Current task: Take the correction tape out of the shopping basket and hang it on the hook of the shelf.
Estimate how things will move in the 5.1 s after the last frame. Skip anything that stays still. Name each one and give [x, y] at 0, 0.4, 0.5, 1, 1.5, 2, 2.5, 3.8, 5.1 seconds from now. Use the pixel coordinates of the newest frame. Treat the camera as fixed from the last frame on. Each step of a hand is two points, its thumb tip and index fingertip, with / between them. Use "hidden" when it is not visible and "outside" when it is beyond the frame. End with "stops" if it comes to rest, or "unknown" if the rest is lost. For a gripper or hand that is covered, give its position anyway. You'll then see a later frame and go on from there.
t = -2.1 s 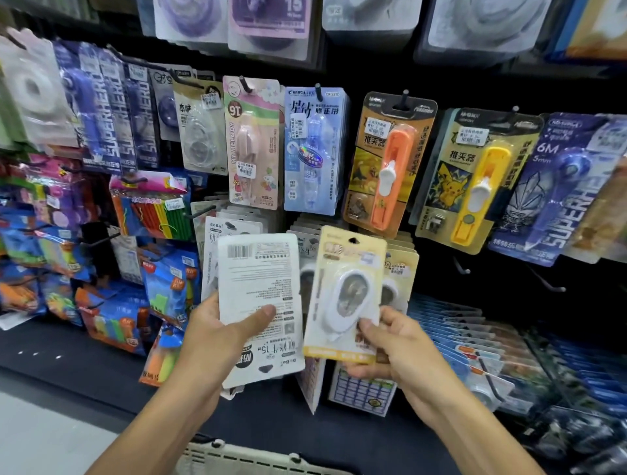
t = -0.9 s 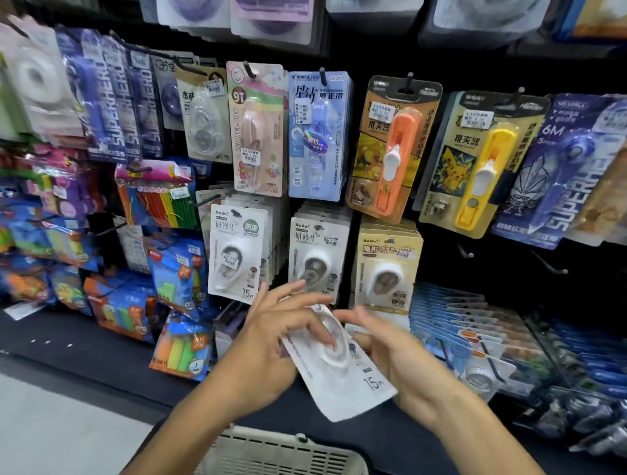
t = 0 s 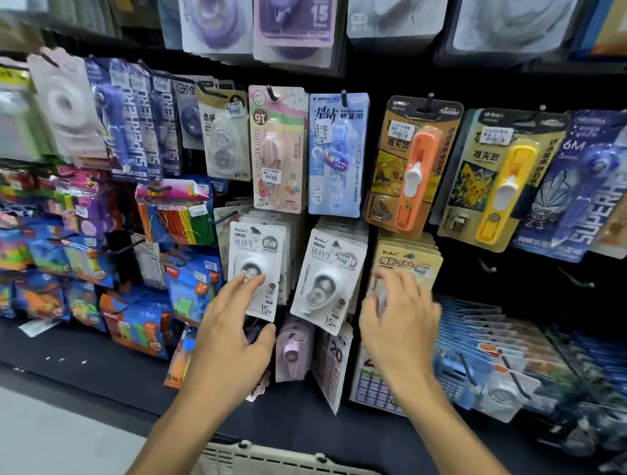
yellow carded correction tape: [404, 277] [395, 265] [400, 257] [393, 256] [393, 256] [393, 256] [393, 256] [393, 256] hidden
yellow carded correction tape: hidden hidden hidden hidden hidden hidden hidden outside [414, 302]
yellow carded correction tape: hidden hidden hidden outside outside outside outside outside [297, 312]
yellow carded correction tape: hidden hidden hidden hidden hidden hidden hidden outside [319, 358]
yellow carded correction tape: hidden hidden hidden hidden hidden hidden hidden [211, 429] [270, 262]
left hand: [269, 321]/[264, 269] [274, 353]/[271, 299] [263, 366]/[262, 313] outside/[234, 432] outside outside outside outside/[246, 468] [315, 311]/[306, 285]
right hand: [373, 291]/[376, 269] [389, 303]/[384, 266] [390, 302]/[385, 264] [357, 368]/[355, 338] outside outside outside [269, 433]/[272, 431] [404, 311]/[409, 308]

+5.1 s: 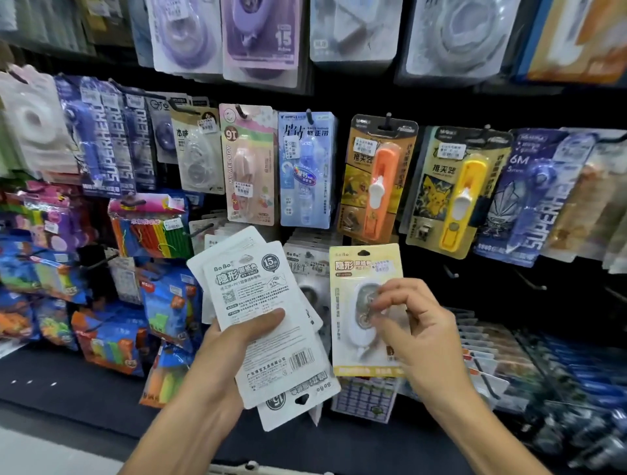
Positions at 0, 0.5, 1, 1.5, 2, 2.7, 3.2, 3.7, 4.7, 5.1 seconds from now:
yellow carded correction tape: [368, 309] [387, 278] [374, 275] [374, 275] hidden hidden hidden hidden hidden hidden
yellow carded correction tape: [263, 323] [278, 331] [337, 372] [388, 321] [386, 305] [378, 279] [378, 279] hidden hidden hidden
yellow carded correction tape: [289, 367] [284, 366] [292, 328] [272, 322] [293, 323] [333, 352] [305, 327] [389, 317] hidden hidden
yellow carded correction tape: [240, 274] [259, 270] [268, 331] [256, 322] [275, 323] [236, 354] [294, 398] [264, 370] [377, 307] [373, 315]
left hand: [284, 321]/[277, 296] [305, 341]/[285, 297] [271, 379]/[296, 306] [262, 350]/[262, 311] [289, 348]/[284, 307] [261, 313]/[255, 306] [316, 342]/[307, 311] [262, 332]/[264, 311] [300, 353]/[325, 315] [298, 359]/[310, 326]
right hand: [371, 318]/[373, 315] [379, 298]/[372, 292] [342, 367]/[325, 332] [406, 305]/[397, 299] [403, 313]/[417, 300] [359, 357]/[352, 347] [352, 335]/[352, 329] [397, 277]/[394, 283] [378, 292]/[379, 284] [380, 289]/[378, 289]

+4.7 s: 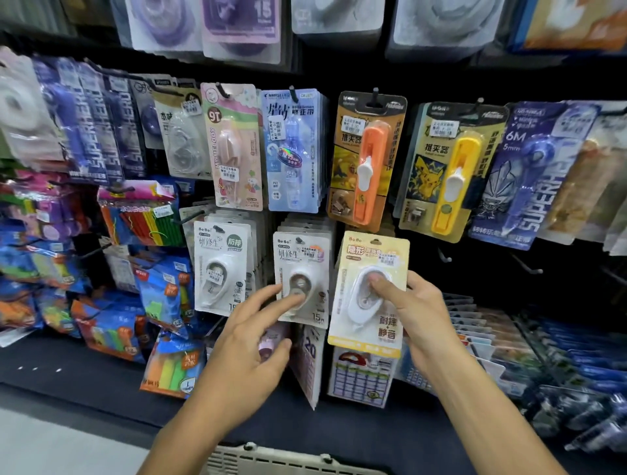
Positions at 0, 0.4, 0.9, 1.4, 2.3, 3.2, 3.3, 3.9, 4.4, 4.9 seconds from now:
yellow carded correction tape: [368, 293] [365, 301] [372, 260] [372, 260] [372, 260] hidden hidden hidden hidden hidden
yellow carded correction tape: hidden hidden outside outside outside [366, 297] [361, 302] [361, 275] hidden hidden
yellow carded correction tape: hidden hidden outside outside outside [253, 318] [252, 317] [333, 348] [370, 299] [380, 292]
left hand: [287, 339]/[309, 300] [285, 344]/[297, 312] outside outside outside [241, 341]/[231, 283] [245, 340]/[225, 282] [276, 338]/[321, 326] [281, 355]/[298, 305] [245, 446]/[268, 387]
right hand: [367, 277]/[369, 269] [370, 275]/[369, 274] outside outside outside [409, 315]/[366, 307] [407, 319]/[361, 306] [346, 330]/[334, 348] [393, 307]/[382, 321] [406, 322]/[399, 329]

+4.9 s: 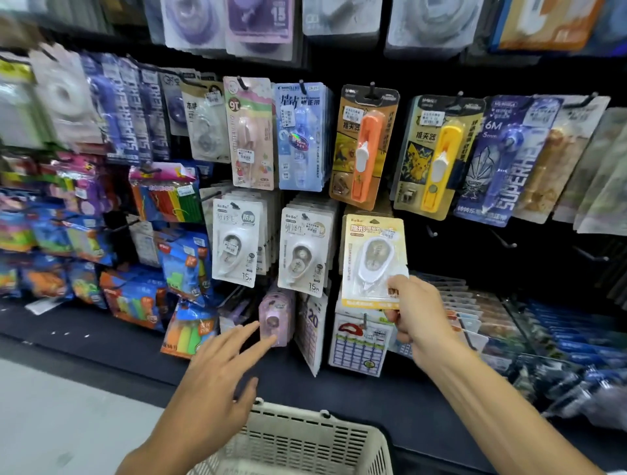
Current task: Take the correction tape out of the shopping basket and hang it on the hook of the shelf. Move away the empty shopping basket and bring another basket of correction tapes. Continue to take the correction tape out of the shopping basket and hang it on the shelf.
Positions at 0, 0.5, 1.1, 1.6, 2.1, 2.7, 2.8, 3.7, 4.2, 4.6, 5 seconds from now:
beige shopping basket with black rim: [299, 446] [299, 446] [299, 446] outside outside [122, 434] stops
yellow carded correction tape: [373, 261] [367, 263] [361, 255] stops
left hand: [255, 380]/[275, 333] [268, 442]/[294, 385] [337, 465]/[355, 425] outside outside outside outside outside outside outside outside
right hand: [393, 284]/[387, 289] [389, 288]/[377, 290] [366, 327]/[368, 329] [376, 438]/[377, 431] outside outside outside outside outside outside outside

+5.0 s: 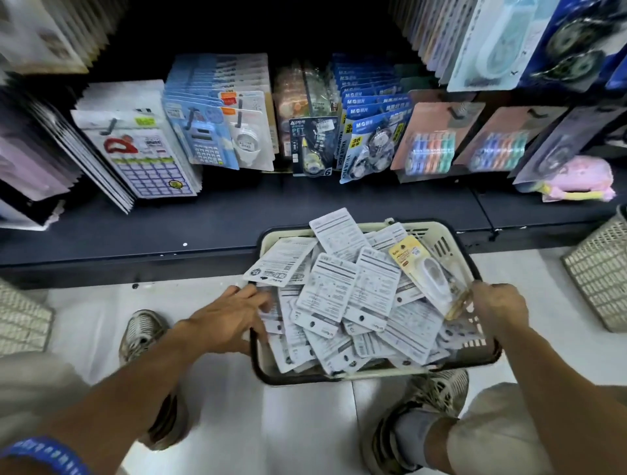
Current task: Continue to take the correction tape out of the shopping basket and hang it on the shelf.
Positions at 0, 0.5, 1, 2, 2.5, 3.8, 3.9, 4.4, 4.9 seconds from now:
beige shopping basket with black rim: [374, 302] [222, 325] stops
white correction tape packs: hidden hidden hidden [173, 251] [175, 243] [42, 268] [26, 271] outside [82, 234]
yellow carded correction tape: [429, 276] [429, 276] [429, 276] [429, 276] [429, 276] [90, 231] [28, 217] outside [95, 182]
yellow carded correction tape: hidden hidden hidden hidden hidden hidden hidden [123, 213] [184, 141]
yellow carded correction tape: hidden hidden hidden hidden hidden hidden hidden [112, 243] [129, 123]
left hand: [258, 353]/[268, 340] [148, 328]/[138, 330] [161, 289]/[179, 279] [152, 260]/[159, 249] [175, 217]/[169, 210] [67, 193]/[72, 188] [10, 177]/[25, 183] outside [52, 128]/[88, 148]
right hand: [475, 286]/[479, 304] [301, 274]/[306, 252] [248, 313]/[203, 298] [199, 240]/[188, 243] [235, 233]/[241, 234] [122, 191]/[107, 195] [144, 223]/[139, 212] [128, 214]/[121, 217] [157, 86]/[142, 107]

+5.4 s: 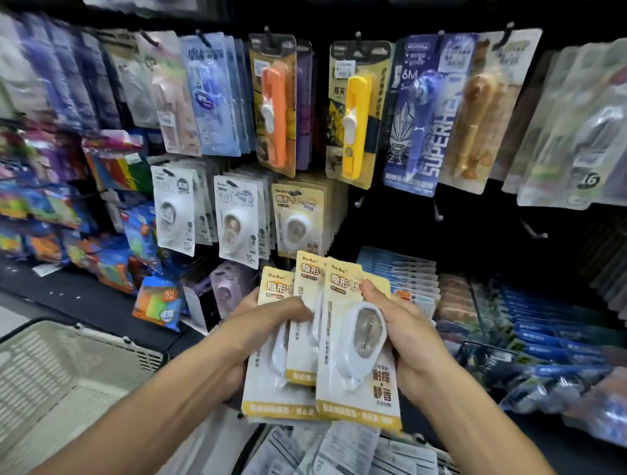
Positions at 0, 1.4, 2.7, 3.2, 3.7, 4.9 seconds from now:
white correction tape packs: [269, 392] [172, 290] [205, 305] [195, 266] [216, 267] [332, 250]
yellow carded correction tape: [274, 348] [195, 274] [229, 256] [280, 229] [286, 215] [286, 215]
yellow carded correction tape: [357, 345] [288, 228] hidden hidden hidden hidden
yellow carded correction tape: [310, 318] [191, 264] [270, 198] hidden hidden hidden
left hand: [306, 319]/[308, 307] [187, 233]/[191, 225] [229, 235]/[222, 216] [199, 214]/[176, 201] [236, 222]/[211, 202] [319, 241]/[324, 210]
right hand: [360, 287]/[341, 297] [290, 215]/[301, 203] [241, 238]/[263, 213] [285, 224]/[292, 215] [256, 251]/[274, 254] [329, 249]/[351, 221]

